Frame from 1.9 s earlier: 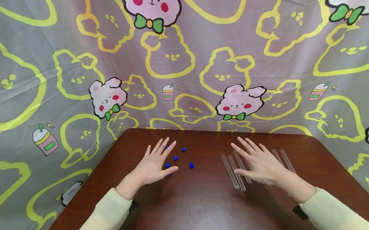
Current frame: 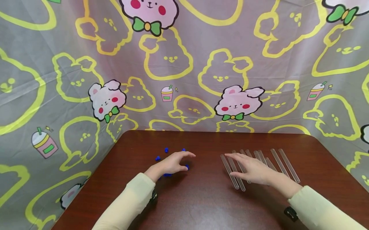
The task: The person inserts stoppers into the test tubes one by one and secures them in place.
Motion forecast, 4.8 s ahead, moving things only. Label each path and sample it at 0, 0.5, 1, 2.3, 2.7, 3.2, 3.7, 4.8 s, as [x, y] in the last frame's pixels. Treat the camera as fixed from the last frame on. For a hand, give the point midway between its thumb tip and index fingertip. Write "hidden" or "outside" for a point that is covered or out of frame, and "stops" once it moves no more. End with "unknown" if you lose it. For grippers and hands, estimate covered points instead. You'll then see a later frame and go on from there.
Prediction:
blue stopper: [187, 167] [185, 167] [187, 168] [182, 167] [183, 167] [182, 166] [182, 166] [192, 160]
clear test tube: [229, 172] [229, 172] [229, 172] [229, 172] [229, 172] [227, 173] [226, 173] [232, 160]
left hand: [191, 163] [188, 168] [188, 170] [184, 168] [184, 168] [183, 166] [184, 166] [192, 160]
right hand: [227, 165] [230, 168] [231, 166] [227, 166] [225, 169] [224, 171] [223, 173] [232, 162]

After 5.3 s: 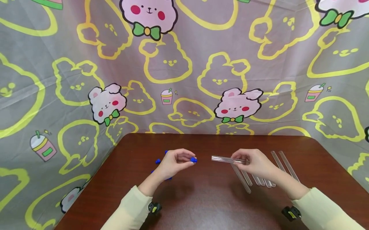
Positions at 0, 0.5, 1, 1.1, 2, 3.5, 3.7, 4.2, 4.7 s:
blue stopper: [194, 160] [196, 159] [198, 157] [198, 156] [201, 159] [203, 159] [203, 158] [205, 160] [205, 163]
clear test tube: [232, 161] [233, 162] [231, 159] [231, 159] [224, 162] stops
left hand: [194, 161] [196, 159] [197, 157] [197, 157] [201, 160] [203, 159] [203, 158] [206, 161] [206, 162]
right hand: [234, 163] [233, 164] [233, 162] [232, 162] [226, 164] [224, 163] [224, 163] [228, 163] [228, 165]

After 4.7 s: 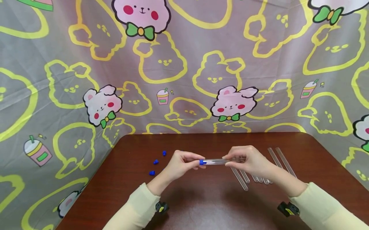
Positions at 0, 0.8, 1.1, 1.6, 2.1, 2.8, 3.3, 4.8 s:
blue stopper: [202, 162] [202, 161] [201, 161] [200, 159] [197, 159] [200, 155] [195, 157] [197, 163]
clear test tube: [223, 162] [222, 161] [222, 161] [220, 162] [217, 164] [219, 164] [215, 171] [207, 180]
left hand: [203, 161] [203, 161] [202, 160] [199, 158] [195, 158] [184, 159] [175, 159] [162, 161]
right hand: [225, 164] [224, 163] [223, 163] [221, 165] [219, 169] [217, 166] [209, 170] [201, 174]

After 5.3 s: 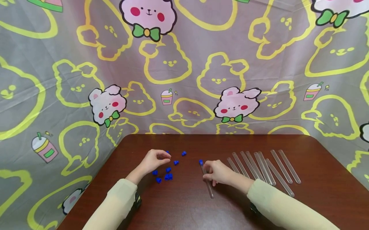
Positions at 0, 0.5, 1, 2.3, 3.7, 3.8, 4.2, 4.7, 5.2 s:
blue stopper: [176, 163] [176, 163] [176, 163] [178, 163] [180, 162] [181, 163] [182, 167] [182, 170] [182, 170]
left hand: [169, 159] [173, 159] [178, 160] [178, 164] [181, 163] [182, 164] [183, 167] [183, 171] [182, 171]
right hand: [203, 174] [207, 172] [218, 170] [250, 168] [242, 165] [240, 165] [237, 169] [235, 173] [232, 174]

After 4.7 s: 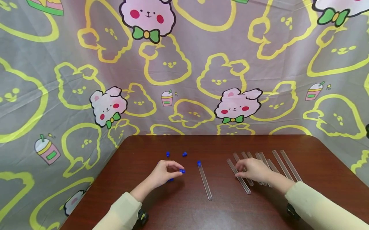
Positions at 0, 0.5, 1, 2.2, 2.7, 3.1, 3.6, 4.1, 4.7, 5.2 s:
blue stopper: [182, 171] [182, 171] [184, 171] [196, 162] [197, 160] [199, 158] [202, 155] [206, 156] [208, 158] [206, 162]
clear test tube: [239, 176] [237, 177] [236, 176] [239, 163] [239, 162] [238, 161] [235, 159] [231, 159] [230, 160] [227, 163]
left hand: [183, 172] [183, 172] [185, 172] [196, 163] [198, 161] [198, 159] [202, 156] [204, 156] [207, 158] [205, 161]
right hand: [236, 174] [233, 175] [233, 175] [240, 165] [238, 164] [238, 163] [235, 162] [231, 162] [229, 163] [228, 166]

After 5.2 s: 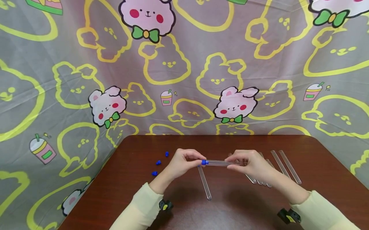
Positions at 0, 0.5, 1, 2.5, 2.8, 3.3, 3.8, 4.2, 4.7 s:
clear test tube: [226, 164] [226, 164] [225, 163] [224, 166] [225, 167] [225, 172] [226, 176] [224, 180] [223, 182]
left hand: [204, 161] [205, 162] [205, 162] [202, 159] [198, 158] [190, 161] [181, 164] [178, 165] [175, 163]
right hand: [227, 166] [226, 167] [225, 166] [224, 169] [225, 170] [223, 174] [220, 174] [218, 176] [216, 177]

